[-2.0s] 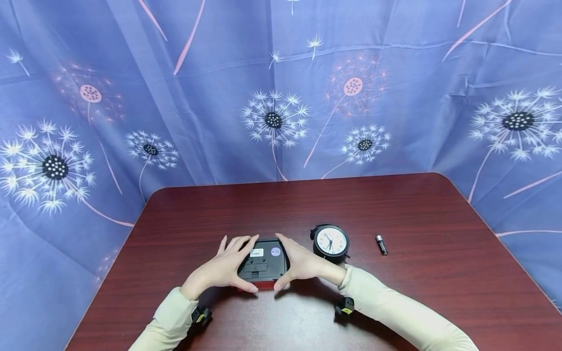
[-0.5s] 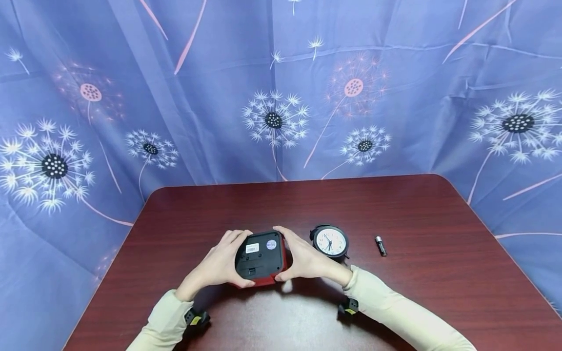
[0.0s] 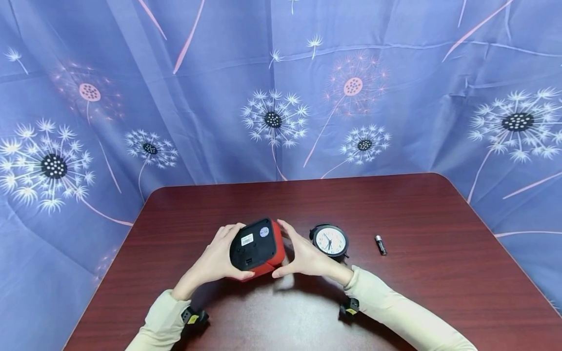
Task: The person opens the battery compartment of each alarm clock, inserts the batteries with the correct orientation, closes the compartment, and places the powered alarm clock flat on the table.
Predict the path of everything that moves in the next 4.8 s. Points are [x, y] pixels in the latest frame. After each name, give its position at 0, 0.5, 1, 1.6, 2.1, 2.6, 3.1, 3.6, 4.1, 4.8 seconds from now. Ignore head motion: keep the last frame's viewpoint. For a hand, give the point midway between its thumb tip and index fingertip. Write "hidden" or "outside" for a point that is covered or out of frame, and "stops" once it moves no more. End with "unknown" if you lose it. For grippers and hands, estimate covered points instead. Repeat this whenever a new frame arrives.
left hand: [254, 250] [253, 246] [255, 246] [255, 242] [254, 242] [254, 239] [255, 239] [247, 228] [245, 228] [248, 242]
right hand: [277, 246] [269, 244] [268, 243] [263, 253] [260, 256] [261, 254] [264, 257] [266, 259] [269, 261] [276, 259]

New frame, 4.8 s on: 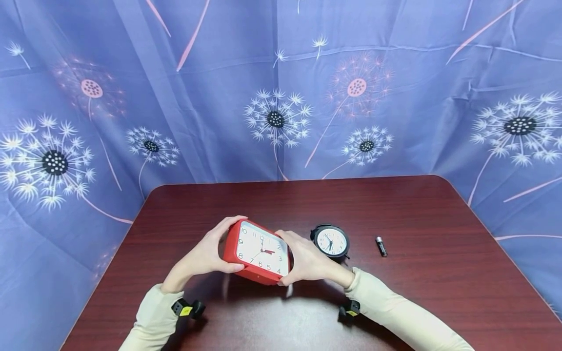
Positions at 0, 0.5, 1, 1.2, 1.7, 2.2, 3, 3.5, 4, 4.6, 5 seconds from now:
left hand: [250, 242] [246, 246] [244, 249] [244, 250] [242, 255] [243, 254] [245, 258] stops

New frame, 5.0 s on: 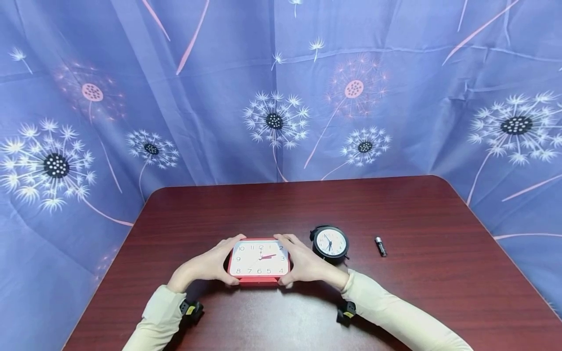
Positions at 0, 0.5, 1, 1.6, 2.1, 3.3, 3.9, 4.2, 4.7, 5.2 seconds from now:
left hand: [246, 260] [245, 261] [271, 247] [302, 246] [317, 241] [332, 244] [332, 248] stops
right hand: [280, 257] [286, 256] [306, 243] [327, 235] [335, 243] [338, 246] [337, 247] [335, 247] stops

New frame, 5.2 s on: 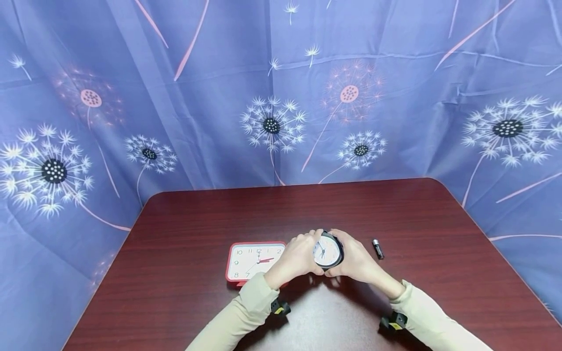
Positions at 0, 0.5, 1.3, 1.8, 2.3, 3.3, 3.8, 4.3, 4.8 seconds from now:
round black and white alarm clock: [327, 251] [326, 251] [319, 239] [320, 236] [323, 238] [326, 240] [326, 243] [327, 248] [329, 251]
left hand: [326, 253] [326, 256] [320, 245] [322, 242] [325, 243] [325, 244] [331, 242] [334, 252] [333, 255]
right hand: [330, 254] [330, 254] [334, 237] [327, 241] [324, 244] [327, 243] [329, 247] [329, 253] [331, 256]

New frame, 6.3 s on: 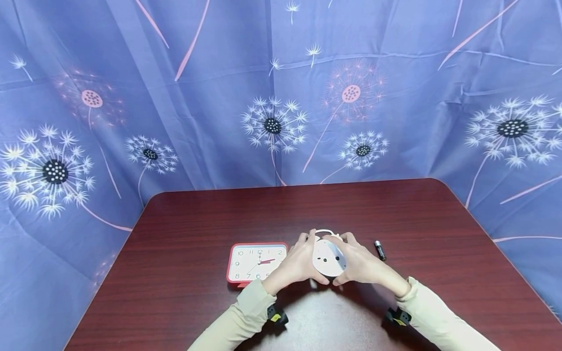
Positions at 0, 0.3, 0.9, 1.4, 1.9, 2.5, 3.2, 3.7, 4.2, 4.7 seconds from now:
left hand: [325, 255] [324, 258] [325, 260] [324, 260] [325, 261] [332, 264] stops
right hand: [332, 261] [332, 261] [333, 266] [333, 268] [332, 267] [331, 261] [332, 270] [339, 273] stops

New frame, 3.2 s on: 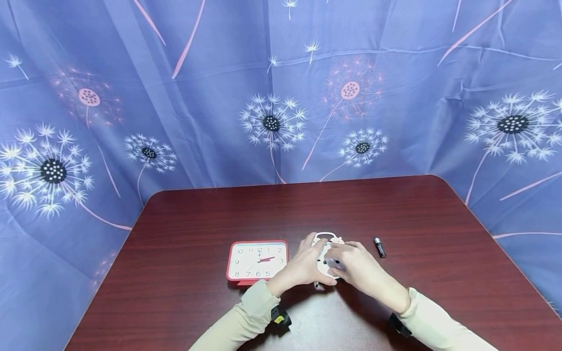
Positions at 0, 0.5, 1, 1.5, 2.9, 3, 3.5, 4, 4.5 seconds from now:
white battery cover: hidden hidden hidden [330, 263] [347, 248] [350, 247] hidden hidden hidden
right hand: [332, 267] [339, 271] [339, 271] [337, 272] [350, 252] [354, 251] [366, 259] [367, 268] [360, 270]

